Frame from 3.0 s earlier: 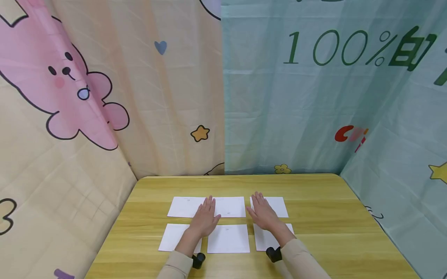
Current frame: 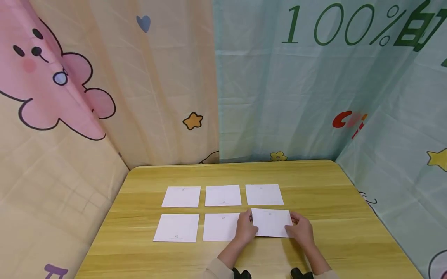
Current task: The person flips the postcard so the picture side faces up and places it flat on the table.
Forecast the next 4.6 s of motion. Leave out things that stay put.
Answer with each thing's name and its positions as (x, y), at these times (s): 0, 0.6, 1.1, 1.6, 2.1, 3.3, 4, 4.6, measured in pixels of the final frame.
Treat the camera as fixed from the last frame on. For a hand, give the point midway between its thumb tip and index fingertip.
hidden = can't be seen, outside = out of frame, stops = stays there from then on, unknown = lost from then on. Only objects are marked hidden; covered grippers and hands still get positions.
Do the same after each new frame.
left hand: (253, 226) (253, 222) (253, 214) (255, 211) (254, 212) (257, 223) (253, 228) (251, 230)
right hand: (289, 222) (290, 220) (290, 217) (291, 216) (295, 212) (300, 223) (295, 226) (290, 225)

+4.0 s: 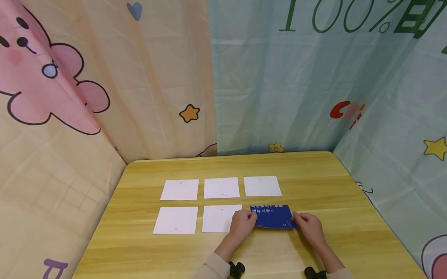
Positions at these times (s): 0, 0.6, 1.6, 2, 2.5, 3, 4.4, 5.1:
left hand: (252, 220) (250, 222) (250, 224) (250, 224) (233, 210) (197, 210) (201, 217) (203, 217)
right hand: (292, 218) (288, 217) (289, 222) (288, 222) (274, 216) (250, 211) (239, 216) (241, 215)

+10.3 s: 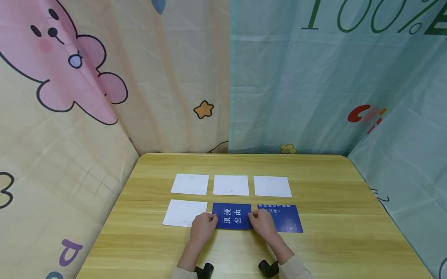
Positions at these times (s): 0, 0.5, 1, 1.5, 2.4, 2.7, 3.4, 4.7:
left hand: (216, 220) (216, 220) (215, 220) (209, 212) (159, 205) (157, 206) (160, 207) (165, 212)
right hand: (247, 219) (247, 218) (247, 218) (238, 213) (206, 212) (206, 212) (205, 218) (202, 212)

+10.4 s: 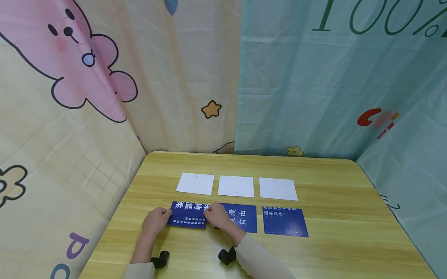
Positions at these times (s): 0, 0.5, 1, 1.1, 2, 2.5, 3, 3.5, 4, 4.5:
left hand: (167, 216) (165, 220) (166, 220) (166, 220) (172, 185) (169, 183) (172, 182) stops
right hand: (207, 217) (206, 217) (206, 217) (206, 217) (206, 195) (210, 186) (214, 188) (212, 189) (210, 182) (210, 181)

